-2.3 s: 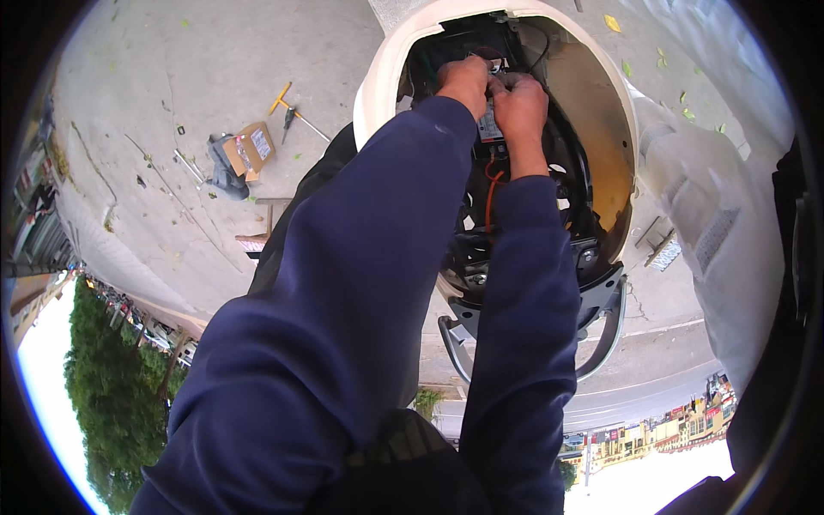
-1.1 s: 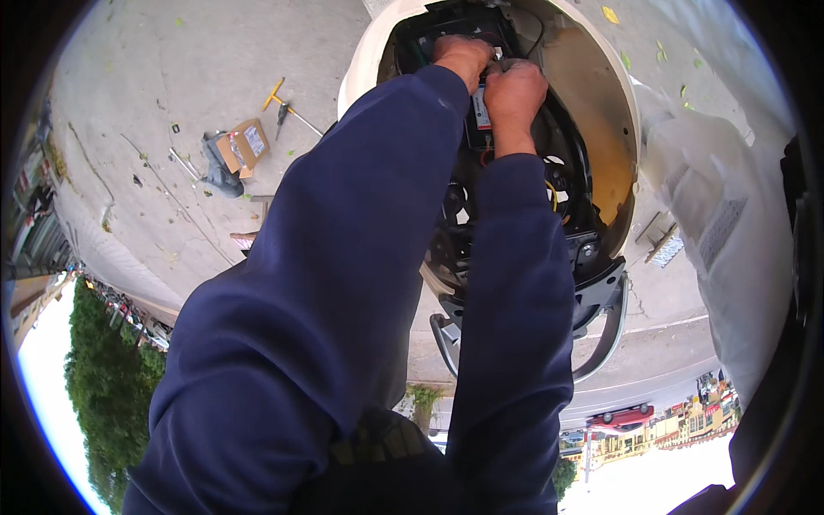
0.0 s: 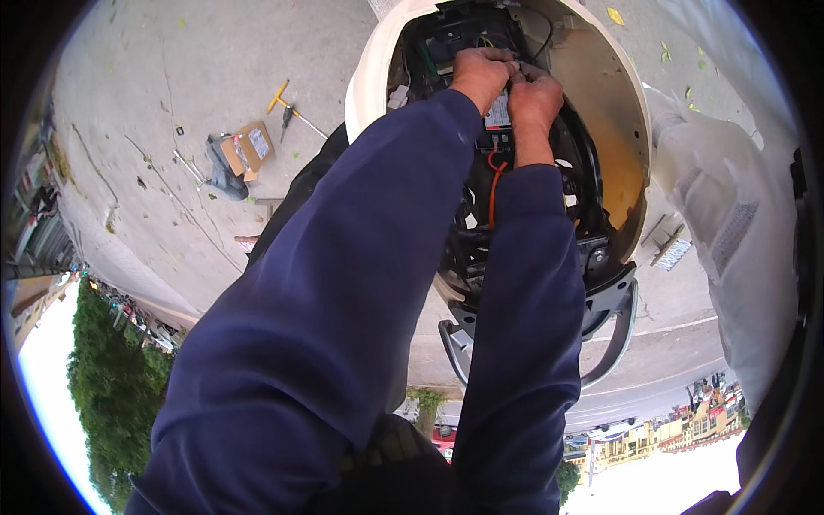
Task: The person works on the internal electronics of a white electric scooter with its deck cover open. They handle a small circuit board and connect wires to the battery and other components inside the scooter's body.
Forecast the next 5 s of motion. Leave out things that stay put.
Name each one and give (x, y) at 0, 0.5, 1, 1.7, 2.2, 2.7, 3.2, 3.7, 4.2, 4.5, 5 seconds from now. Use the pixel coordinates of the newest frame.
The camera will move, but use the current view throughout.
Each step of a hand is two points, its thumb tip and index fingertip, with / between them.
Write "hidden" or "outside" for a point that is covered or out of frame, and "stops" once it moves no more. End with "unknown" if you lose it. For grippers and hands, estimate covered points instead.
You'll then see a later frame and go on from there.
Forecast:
left hand: (514, 64)/(511, 56) (508, 50)/(506, 46) (503, 39)/(501, 40) (505, 42)/(506, 49) (506, 42)/(498, 52) (492, 38)/(484, 37) (499, 53)/(503, 44) (511, 65)/(509, 55) (519, 57)/(511, 50) (502, 53)/(492, 35) (472, 54)/(473, 47)

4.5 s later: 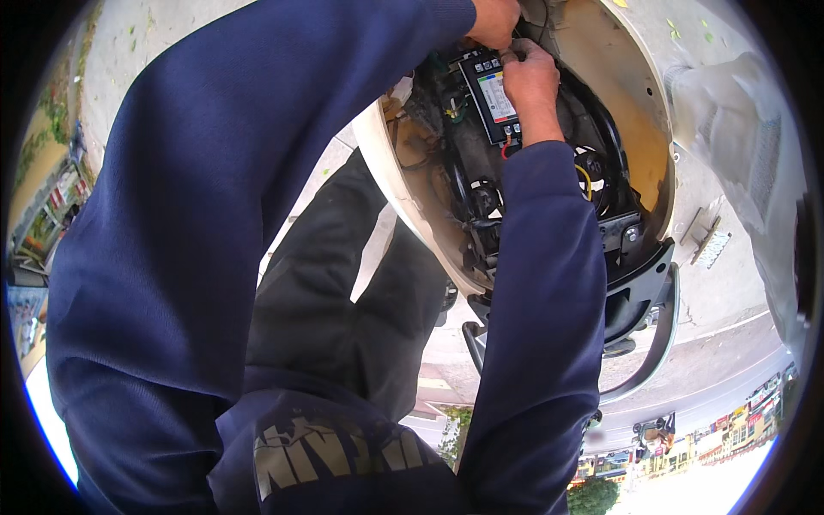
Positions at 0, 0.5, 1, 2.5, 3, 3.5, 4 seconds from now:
left hand: (506, 41)/(495, 26) (480, 48)/(480, 42) (497, 59)/(499, 54) (509, 41)/(506, 49) (502, 21)/(509, 36) (490, 21)/(490, 29) (478, 62)/(476, 54)
right hand: (508, 52)/(513, 46) (513, 55)/(516, 51) (516, 51)/(519, 46) (516, 48)/(518, 44) (521, 47)/(523, 47) (540, 53)/(531, 52) (545, 56)/(536, 55)

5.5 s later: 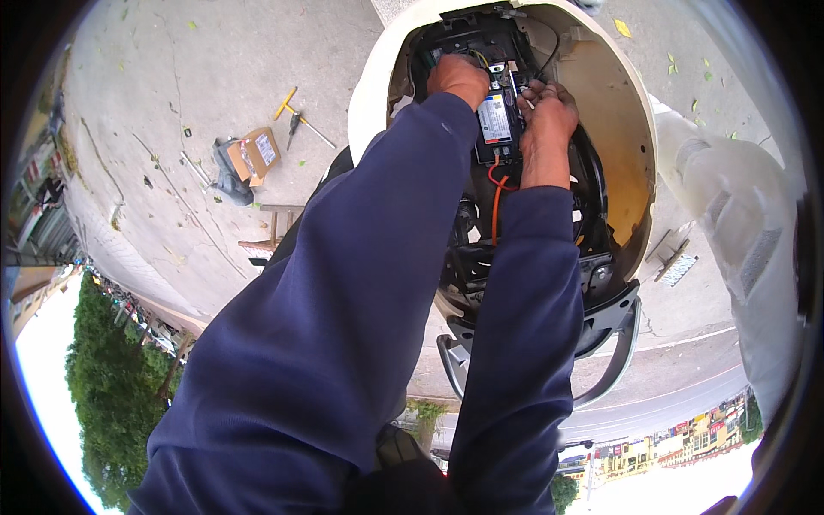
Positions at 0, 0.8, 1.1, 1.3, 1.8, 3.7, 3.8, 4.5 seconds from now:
left hand: (480, 72)/(476, 67) (483, 76)/(481, 68) (474, 74)/(460, 66) (478, 74)/(467, 67) (480, 68)/(483, 67) (486, 67)/(485, 73) (487, 66)/(486, 73) (492, 67)/(495, 73)
right hand: (548, 86)/(545, 80) (502, 91)/(518, 81) (518, 82)/(521, 85) (521, 84)/(521, 84) (524, 86)/(522, 84) (523, 86)/(521, 83) (523, 87)/(522, 83) (529, 90)/(529, 85)

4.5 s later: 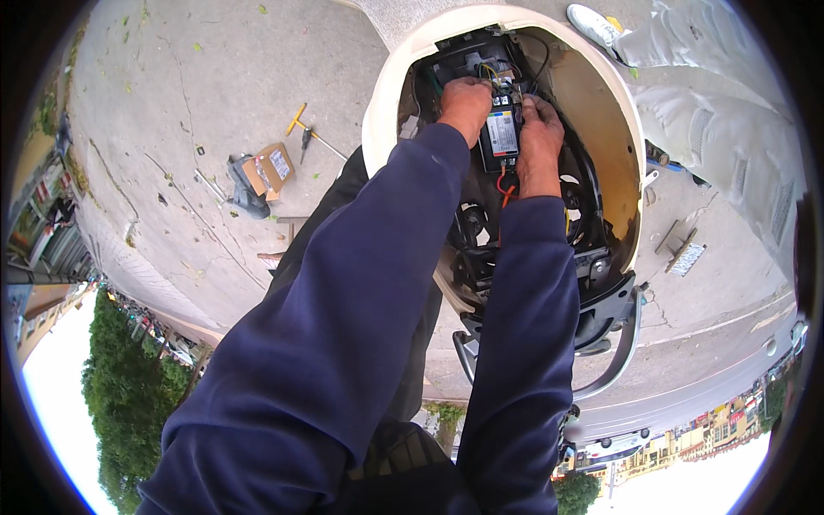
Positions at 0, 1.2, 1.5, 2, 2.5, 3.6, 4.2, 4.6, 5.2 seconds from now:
yellow, blue and green wire bundle: (488, 75) (490, 73) (488, 71) (494, 72) (494, 71) (506, 75) (502, 72) (503, 74) (505, 86)
left hand: (489, 81)/(493, 86) (490, 81)/(493, 86) (488, 88)/(491, 85) (497, 80)/(500, 83) (486, 75)/(488, 75) (513, 71)/(504, 76) (515, 72)/(508, 76) (503, 75)/(496, 80) (508, 94)/(506, 102)
right hand: (525, 100)/(525, 94) (530, 102)/(537, 100) (497, 96)/(504, 85) (505, 104)/(510, 96) (511, 103)/(523, 97) (499, 103)/(502, 111) (535, 96)/(536, 95) (523, 99)/(526, 91) (529, 124)/(532, 112)

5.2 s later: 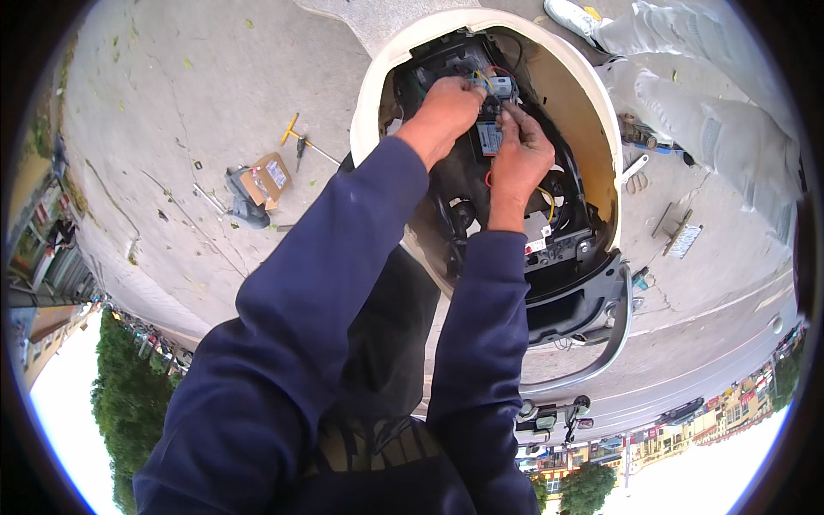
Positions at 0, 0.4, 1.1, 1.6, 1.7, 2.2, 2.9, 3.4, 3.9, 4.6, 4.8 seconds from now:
yellow, blue and green wire bundle: (482, 82) (479, 95) (470, 92) (467, 103) (466, 104) (471, 108) (487, 108) (481, 109) (481, 113) (483, 117) (486, 120)
left hand: (484, 90)/(484, 98) (483, 102)/(478, 106) (480, 103)/(477, 103) (469, 112)/(471, 111) (466, 114)/(468, 113) (453, 113)/(454, 109) (471, 102)/(485, 102) (478, 105)/(479, 98) (479, 111)/(479, 104) (484, 114)/(487, 109) (486, 115)/(489, 110)
right hand: (506, 117)/(508, 105) (500, 121)/(502, 111) (525, 123)/(525, 116) (492, 122)/(481, 122) (486, 133)/(476, 130) (504, 145)/(494, 144) (504, 150)/(498, 148) (508, 135)/(504, 130) (492, 126)/(491, 121) (493, 136)/(491, 132) (495, 138)/(491, 135)

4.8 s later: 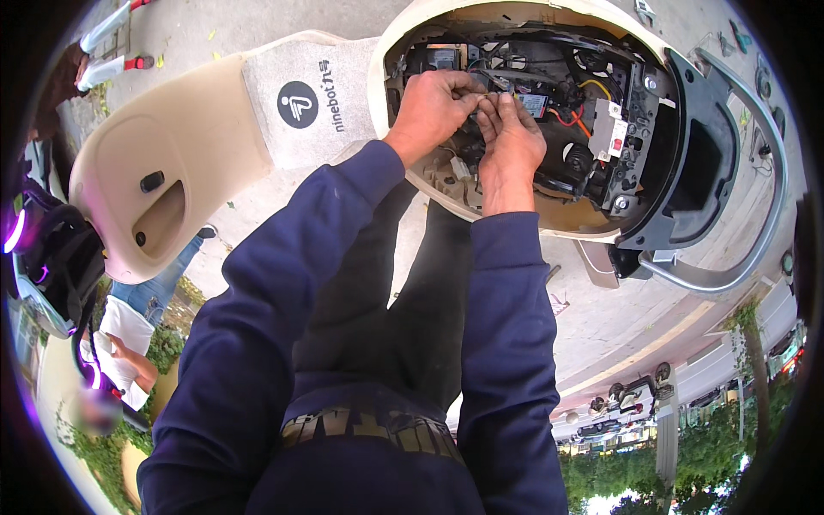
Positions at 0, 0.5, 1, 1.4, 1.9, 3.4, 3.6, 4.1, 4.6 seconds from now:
yellow, blue and green wire bundle: (485, 95) (489, 101) (494, 105) (493, 106) (492, 106) (495, 113) (492, 116) (497, 113) (501, 114)
left hand: (478, 96)/(477, 88) (481, 100)/(480, 90) (482, 103)/(483, 94) (482, 106)/(484, 96) (486, 106)/(485, 95) (484, 110)/(496, 97) (485, 112)/(499, 101) (489, 109)/(496, 104) (486, 114)/(494, 110)
right hand: (506, 96)/(505, 96) (501, 106)/(502, 103) (507, 112)/(503, 110) (505, 115)/(501, 114) (496, 110)/(498, 108) (501, 116)/(499, 118) (501, 117)/(497, 118) (508, 114)/(502, 117) (511, 128)/(517, 122)

